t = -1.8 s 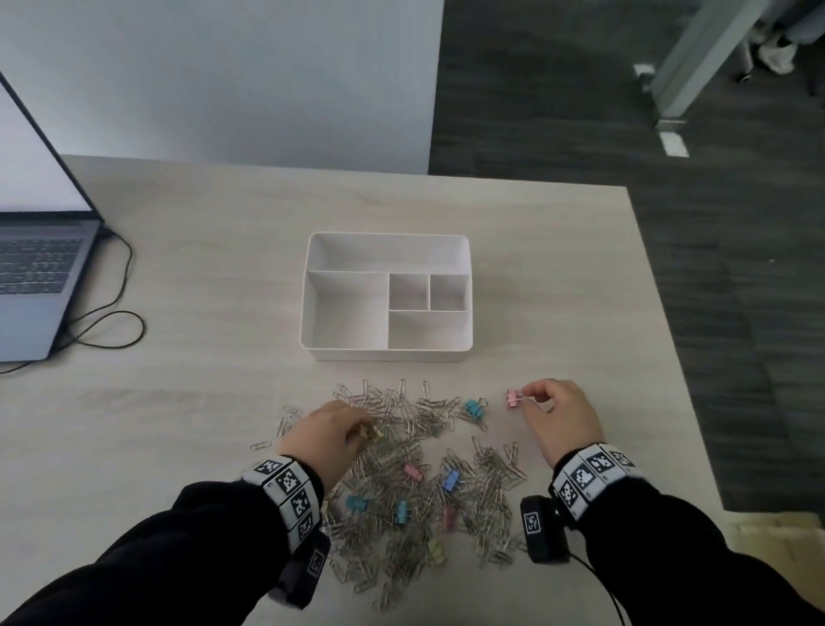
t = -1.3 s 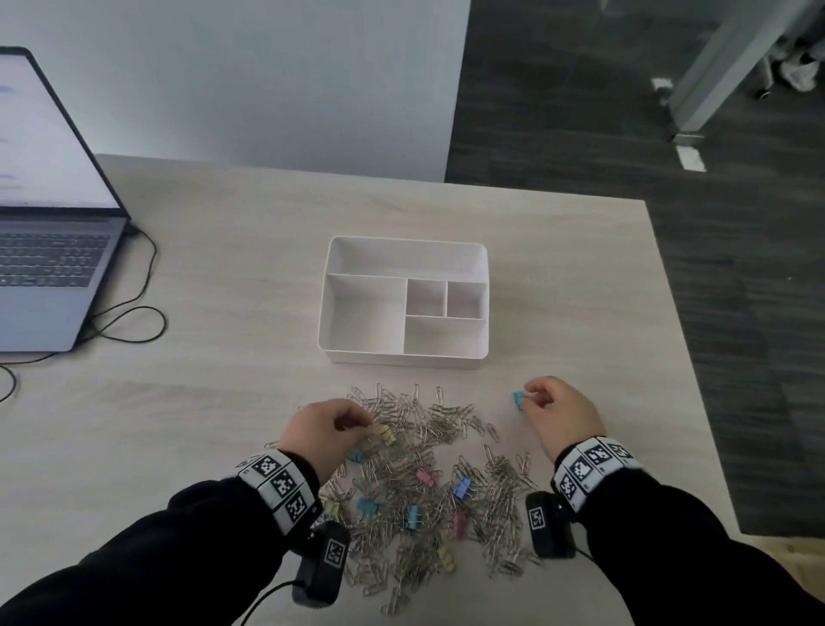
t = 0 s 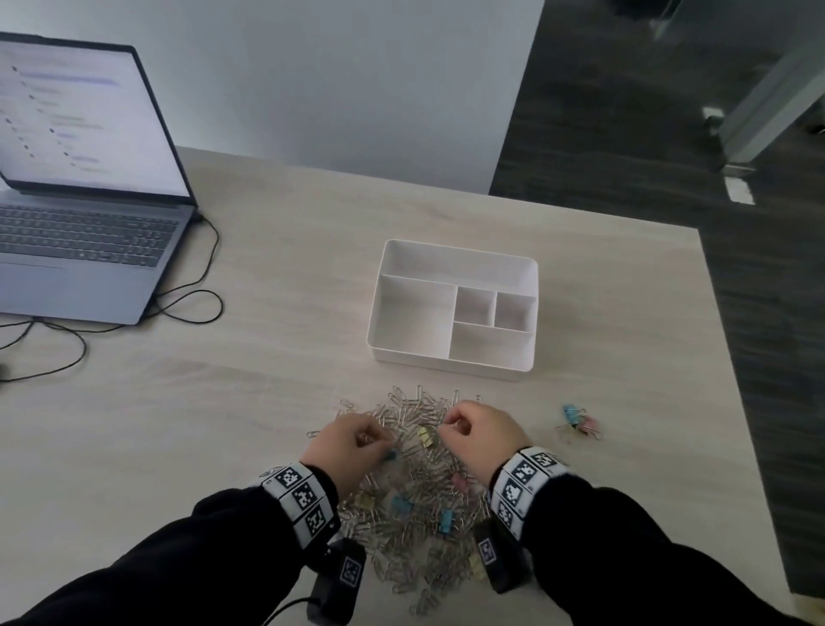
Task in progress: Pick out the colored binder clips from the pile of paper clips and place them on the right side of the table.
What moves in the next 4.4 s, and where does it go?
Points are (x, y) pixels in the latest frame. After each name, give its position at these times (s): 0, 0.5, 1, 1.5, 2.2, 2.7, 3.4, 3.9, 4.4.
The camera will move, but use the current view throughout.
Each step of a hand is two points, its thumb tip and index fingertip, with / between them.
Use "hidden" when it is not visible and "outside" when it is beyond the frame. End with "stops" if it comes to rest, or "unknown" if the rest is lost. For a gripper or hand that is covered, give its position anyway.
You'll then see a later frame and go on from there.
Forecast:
yellow binder clip: (424, 436) (421, 455) hidden hidden (618, 480) stops
teal binder clip: (389, 454) (407, 452) (509, 457) (605, 461) (611, 457) stops
pink binder clip: (460, 483) (460, 483) (460, 483) (460, 483) (460, 483) (459, 492) (476, 465) (587, 460) (602, 447)
yellow binder clip: (365, 501) (365, 501) (365, 501) (365, 501) (365, 501) (365, 501) (342, 471) (442, 450) (496, 468)
left hand: (392, 442)/(388, 446) (418, 437)/(418, 437) (479, 465)/(484, 445) (373, 466)/(377, 461) (369, 501)/(377, 499) (302, 472)/(320, 479) (346, 470)/(338, 473) (437, 456)/(432, 462) (491, 482)/(489, 478)
right hand: (441, 424)/(445, 429) (432, 462)/(438, 465) (493, 480)/(490, 467) (593, 466)/(599, 447) (497, 495)/(483, 502) (444, 497)/(459, 492) (475, 464)/(486, 482) (585, 450)/(593, 466) (501, 465)/(494, 449)

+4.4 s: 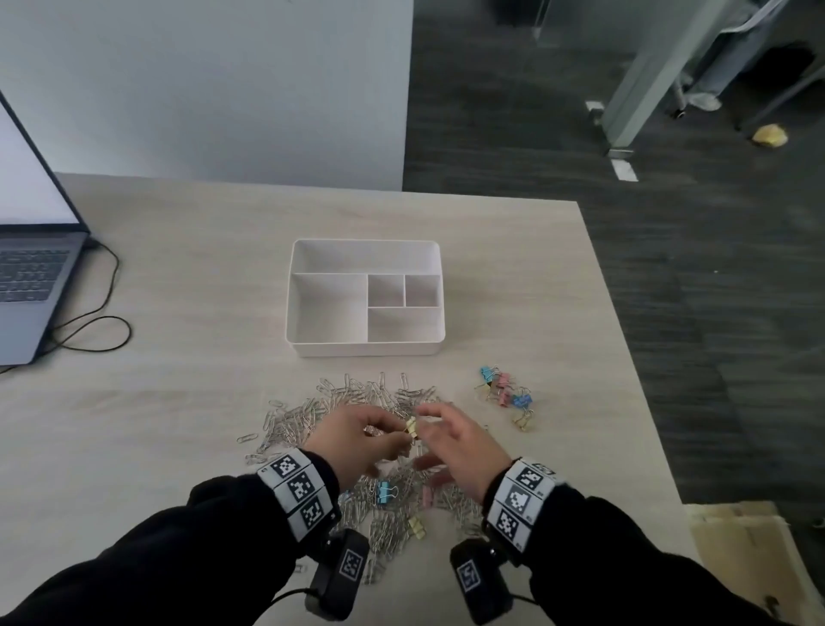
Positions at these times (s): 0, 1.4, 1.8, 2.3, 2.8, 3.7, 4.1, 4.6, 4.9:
yellow binder clip: (412, 427) (529, 447) (529, 447) (529, 447) (529, 447) (529, 447) (529, 447) hidden hidden
teal binder clip: hidden hidden hidden (329, 468) (356, 476) (361, 463) hidden hidden hidden
teal binder clip: (383, 492) (383, 492) (383, 492) (383, 492) (383, 492) (378, 469) (376, 459) (397, 442) (435, 426)
pink binder clip: (427, 494) hidden hidden (409, 477) (420, 463) hidden hidden hidden hidden
yellow binder clip: (416, 527) (416, 527) (416, 527) (416, 527) (416, 527) (416, 527) (416, 527) (469, 460) (532, 414)
left hand: (409, 440)/(408, 437) (338, 478)/(338, 480) (332, 469)/(320, 473) (345, 471)/(349, 471) (371, 481)/(374, 483) (382, 459)/(388, 462) (374, 449)/(375, 460) (393, 429)/(398, 437) (438, 416)/(432, 421)
right hand: (415, 422)/(412, 412) (421, 507)/(420, 506) (407, 497)/(398, 495) (408, 461)/(403, 477) (424, 458)/(412, 462) (438, 489)/(445, 495) (406, 537)/(430, 523) (485, 459)/(489, 479) (531, 420)/(532, 439)

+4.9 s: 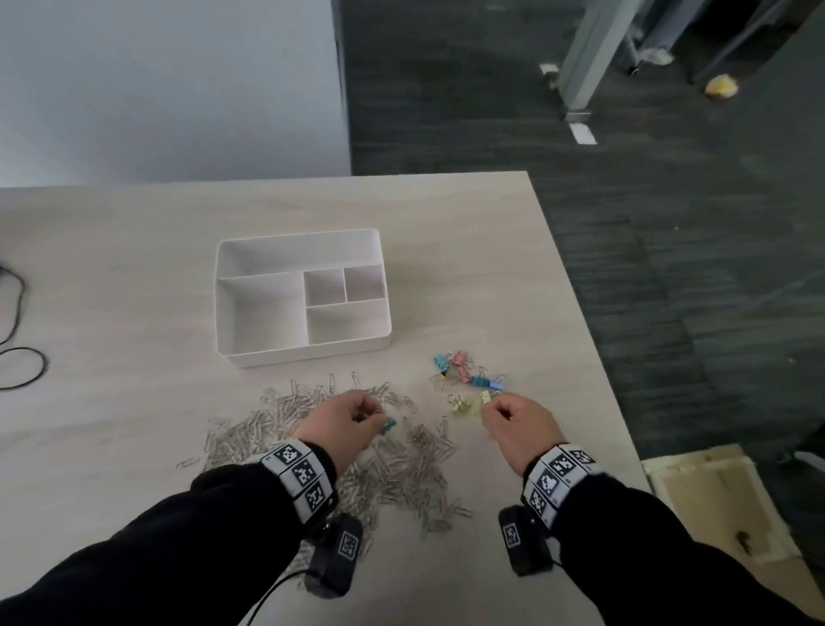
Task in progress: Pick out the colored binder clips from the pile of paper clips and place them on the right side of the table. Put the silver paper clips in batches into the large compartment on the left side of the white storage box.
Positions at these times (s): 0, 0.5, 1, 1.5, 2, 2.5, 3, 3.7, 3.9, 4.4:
teal binder clip: (388, 425) (452, 392) (449, 383) stops
yellow binder clip: (486, 400) (497, 428) stops
pile of silver paper clips: (367, 465) (367, 465) (367, 465) (367, 465) (334, 472) (330, 479) (303, 481) (281, 487) stops
left hand: (387, 416)/(381, 422) (452, 388)/(449, 389) (393, 398)/(398, 391) (250, 457)/(234, 424) (252, 524)/(208, 433) (279, 485)/(288, 448) (255, 438)/(256, 436) (244, 322)/(250, 310) (235, 326)/(247, 314) (200, 439)/(202, 404)
right hand: (485, 408)/(488, 426) (509, 421)/(507, 413) (478, 449)/(478, 438) (405, 481)/(396, 424) (341, 507)/(345, 416) (323, 472)/(313, 454) (307, 436)/(300, 433) (264, 317)/(253, 311) (268, 317)/(246, 311) (360, 390)/(361, 369)

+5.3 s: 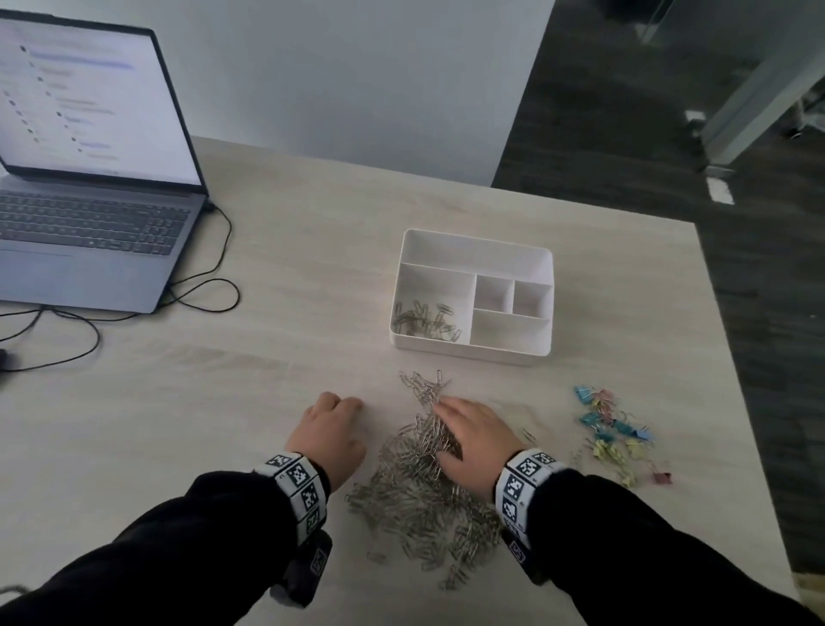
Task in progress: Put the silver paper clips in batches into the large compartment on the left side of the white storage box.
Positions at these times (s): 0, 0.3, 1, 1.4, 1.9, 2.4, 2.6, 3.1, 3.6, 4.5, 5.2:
pile of silver paper clips: (425, 488) (447, 482) (480, 498) (460, 494) (448, 503) (457, 500) (454, 492) (447, 483) (448, 476) (439, 467) (436, 468)
left hand: (355, 438)/(359, 403) (396, 434)/(398, 399) (466, 479)/(470, 416) (403, 472)/(382, 423) (369, 567)/(335, 544) (392, 525)/(375, 537) (390, 527)/(382, 545) (398, 500)/(383, 506) (404, 431)/(393, 375) (435, 460)/(445, 398) (426, 436)/(433, 430)
right hand: (435, 447)/(432, 397) (496, 439)/(497, 405) (551, 482)/(561, 445) (516, 522)/(526, 458) (531, 563)/(538, 526) (479, 583)/(496, 581) outside/(441, 619) (479, 501)/(485, 508) (494, 476)/(508, 469) (447, 473)/(453, 412) (459, 449)/(452, 439)

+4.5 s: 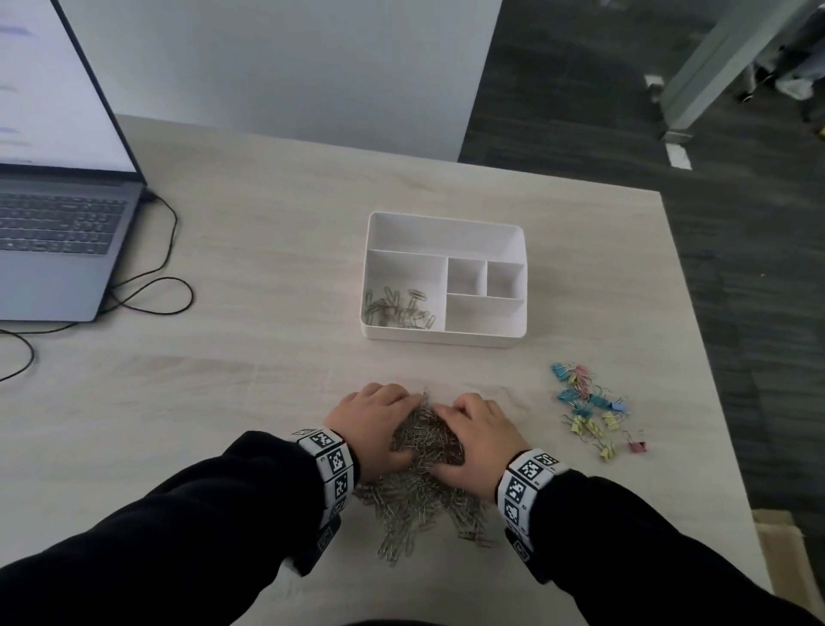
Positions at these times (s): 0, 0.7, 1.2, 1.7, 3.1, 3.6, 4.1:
pile of silver paper clips: (421, 462) (419, 462) (415, 461) (415, 461) (438, 476) (435, 478) (422, 470)
left hand: (417, 453)/(424, 388) (407, 429)/(413, 421) (400, 341)/(399, 339) (395, 282)/(396, 278) (420, 494)/(412, 395) (421, 472)/(422, 438) (403, 437)/(411, 426)
right hand: (430, 465)/(433, 401) (442, 439)/(433, 429) (429, 359)/(430, 356) (414, 299)/(410, 291) (452, 500)/(456, 416) (447, 464)/(435, 441) (440, 433)/(435, 430)

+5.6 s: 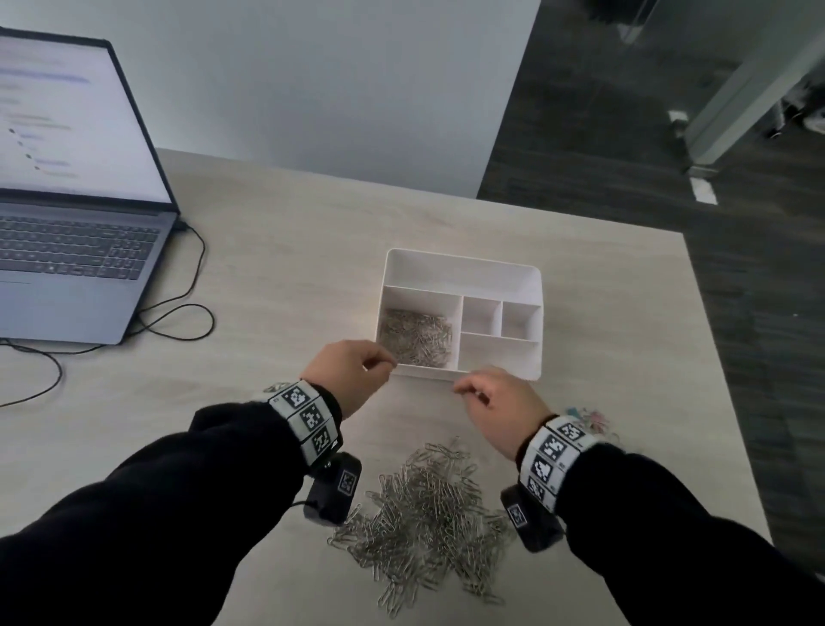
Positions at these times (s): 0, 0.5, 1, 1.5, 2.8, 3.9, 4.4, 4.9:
left hand: (390, 364)/(400, 368) (422, 536)/(429, 459) (408, 588)/(423, 464) (419, 512)/(421, 485) (408, 329)/(407, 326) (378, 456)/(372, 441) (372, 584)/(367, 510) (397, 534)/(383, 471)
right hand: (465, 389)/(449, 387) (451, 515)/(440, 454) (452, 573)/(454, 471) (449, 516)/(440, 493) (434, 339)/(430, 326) (476, 475)/(472, 457) (465, 584)/(468, 494) (452, 537)/(460, 476)

